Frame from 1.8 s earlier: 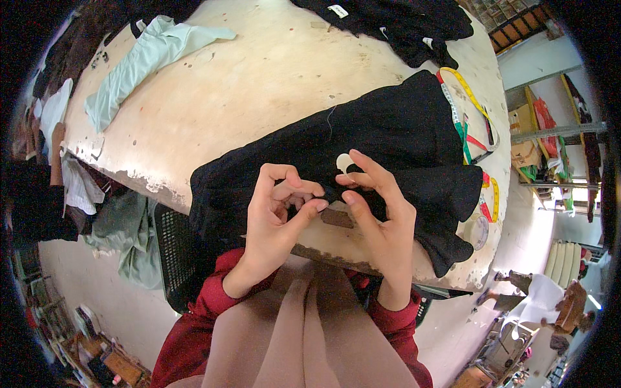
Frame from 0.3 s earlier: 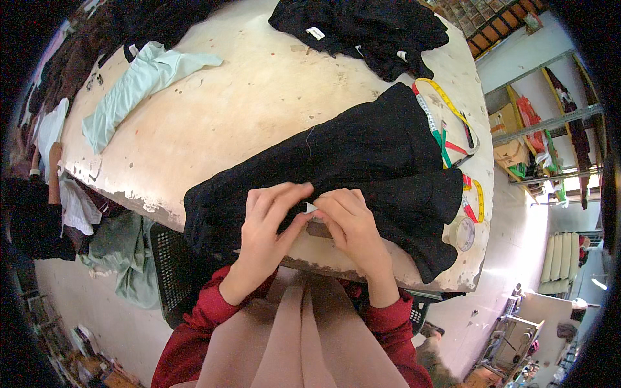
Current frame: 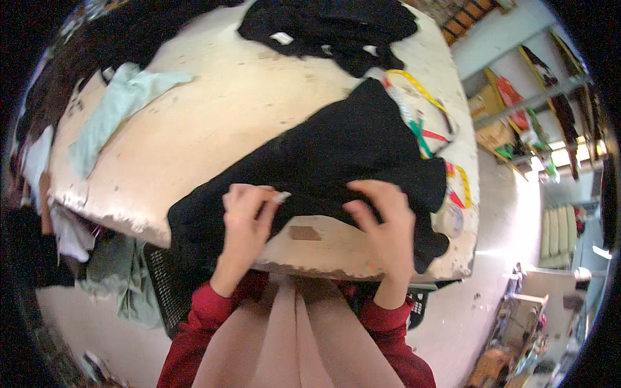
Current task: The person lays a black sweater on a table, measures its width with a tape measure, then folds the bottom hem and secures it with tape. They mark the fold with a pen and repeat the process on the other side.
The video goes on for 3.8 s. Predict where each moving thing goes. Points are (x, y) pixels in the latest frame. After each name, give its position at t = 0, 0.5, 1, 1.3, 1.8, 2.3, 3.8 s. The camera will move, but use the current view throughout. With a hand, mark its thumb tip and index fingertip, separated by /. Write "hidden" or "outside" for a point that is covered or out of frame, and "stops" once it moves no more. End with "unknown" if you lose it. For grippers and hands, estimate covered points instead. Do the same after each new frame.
black sleeveless top: (320, 170) (350, 170) (300, 188) (300, 188) (300, 188) (300, 188) (277, 155)
roll of masking tape: (450, 220) (464, 219) (355, 242) (373, 233) (355, 262) (465, 229) (465, 229)
short piece of masking tape: (282, 197) (275, 208) (287, 239) stops
long strip of masking tape: hidden hidden hidden hidden (391, 288) (490, 232) (357, 202)
left hand: (274, 201)/(274, 194) (272, 215)/(269, 206) (350, 274)/(354, 250) (366, 270)/(379, 244) (363, 315)/(362, 319) (326, 237)/(329, 184) (323, 246)/(336, 214)
right hand: (355, 201)/(359, 189) (460, 237)/(461, 233) (390, 218)/(367, 211) (387, 247)/(398, 245) (425, 255)/(430, 254) (460, 242)/(486, 241) (358, 208)/(359, 192)

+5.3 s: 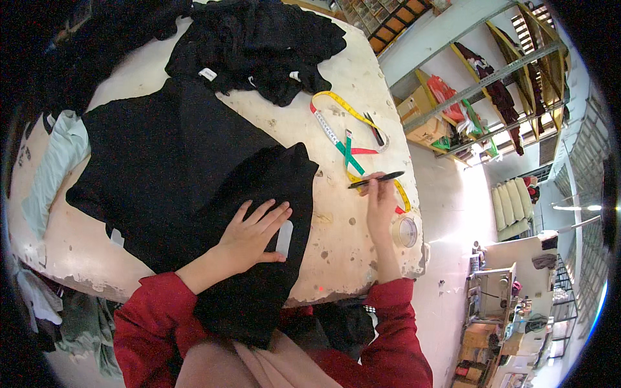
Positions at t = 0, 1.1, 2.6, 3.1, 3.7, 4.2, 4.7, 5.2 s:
black pen: (376, 179) (246, 200) (296, 225) (292, 224) (294, 223) (293, 220) (295, 220) (295, 206)
left hand: (282, 258)/(288, 210) (270, 297)/(269, 259) (264, 299)/(261, 258) stops
right hand: (372, 178)/(371, 176) (225, 208)/(228, 195) (254, 236)/(269, 239) (256, 235)/(271, 238) (257, 234)/(273, 238) (259, 232)/(274, 236) (259, 229)/(274, 234) (262, 221)/(277, 228)

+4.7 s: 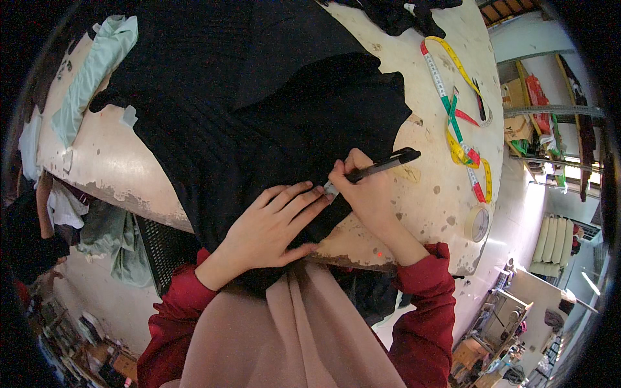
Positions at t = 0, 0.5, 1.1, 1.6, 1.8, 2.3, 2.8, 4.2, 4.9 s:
black pen: (378, 167) (382, 151) (383, 158) (383, 158) (384, 158) (383, 155) (389, 150) stops
left hand: (313, 246)/(328, 197) (314, 246)/(329, 195) (318, 240)/(333, 188) (319, 240)/(332, 188) (319, 239)/(332, 188) (319, 238)/(333, 188) (321, 241)/(333, 190) (323, 237)/(339, 180) (324, 237)/(341, 180)
right hand: (333, 165)/(348, 176) (338, 156)/(353, 169) (338, 159)/(354, 171) (338, 156)/(354, 170) (339, 157)/(356, 169) (339, 156)/(358, 169) (343, 155)/(360, 167) (349, 150)/(363, 166) (350, 148)/(363, 163)

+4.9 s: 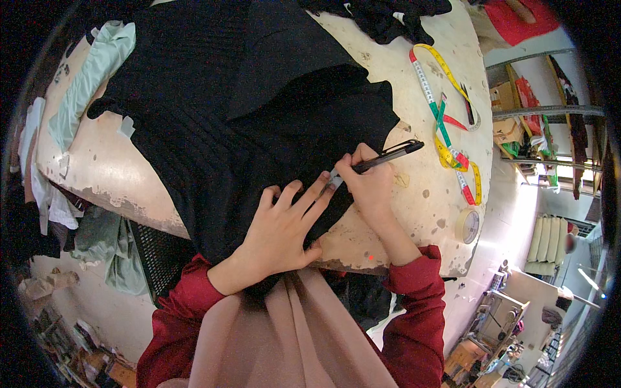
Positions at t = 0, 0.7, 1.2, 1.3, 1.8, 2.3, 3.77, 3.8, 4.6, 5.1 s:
black pen: (382, 158) (398, 158) (370, 175) (368, 175) (371, 174) (376, 177) (378, 172) (379, 172) (369, 275) (441, 157)
short piece of masking tape: (127, 126) (127, 126) (127, 126) (127, 126) (127, 126) (127, 126) (127, 126) (127, 126) (127, 126) (139, 122)
left hand: (316, 242)/(333, 186) (317, 241)/(330, 188) (314, 250)/(320, 203) stops
right hand: (341, 155)/(353, 169) (361, 147)/(370, 164) (326, 174)/(340, 188) (325, 175)/(339, 189) (328, 175)/(342, 188) (330, 176)/(341, 184) (339, 167)/(352, 184) (340, 169)/(352, 186) (331, 190)/(346, 200) (446, 147)/(447, 131)

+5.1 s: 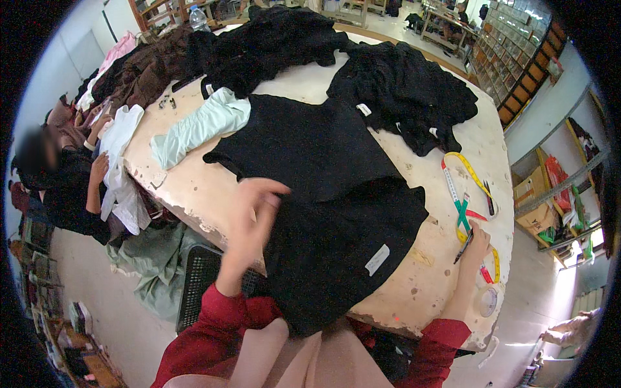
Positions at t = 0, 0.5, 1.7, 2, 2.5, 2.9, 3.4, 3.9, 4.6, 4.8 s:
black sleeveless top: (320, 199) (312, 192) (331, 219) (336, 306) (385, 375) hidden hidden hidden hidden hidden
black sleeveless top: (412, 89) (412, 89) (412, 89) (412, 89) (412, 89) (412, 89) (423, 86) (407, 80) (394, 195) (375, 187)
black pen: (465, 245) (443, 221) (443, 221) (443, 221) (443, 221) (443, 221) (466, 213) (470, 227) hidden hidden
short piece of masking tape: (250, 182) (250, 182) (280, 202) hidden hidden hidden hidden hidden hidden hidden
left hand: (275, 199)/(281, 192) (254, 183)/(251, 188) (277, 179)/(299, 175) (277, 364)/(347, 316) (336, 266)/(340, 266) (381, 164)/(386, 156) (392, 103)/(396, 97) (372, 19)/(371, 13) (331, 4)/(323, 5) (298, 218)/(312, 183)
right hand: (470, 236)/(470, 223) (399, 189)/(402, 173) (286, 235)/(319, 209) (371, 362)/(375, 341) (433, 386)/(446, 382) (412, 238)/(424, 217) (445, 235)/(450, 218) (394, 134)/(441, 135) (541, 111)/(528, 110) (427, 230)/(432, 210)

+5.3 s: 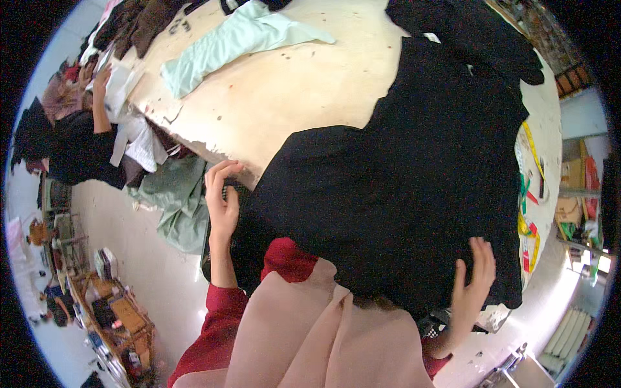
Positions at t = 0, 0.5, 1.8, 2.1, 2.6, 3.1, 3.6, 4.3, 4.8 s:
black sleeveless top: (417, 179) (434, 179) (454, 184) (454, 183) (454, 187) stops
left hand: (232, 190)/(239, 167) (288, 200)/(300, 183) (324, 208)/(331, 182) (325, 194)/(327, 191) (359, 218)/(365, 211) (373, 224)/(378, 215) (372, 211)/(378, 202) (397, 238)/(401, 227) (396, 236)/(401, 227)
right hand: (456, 264)/(470, 239) (311, 211)/(317, 197) (379, 228)/(386, 220) (389, 238)/(393, 223) (402, 258)/(405, 236) (403, 268)/(407, 248) (416, 257)/(419, 241) (425, 253)/(430, 245) (415, 242)/(418, 238)

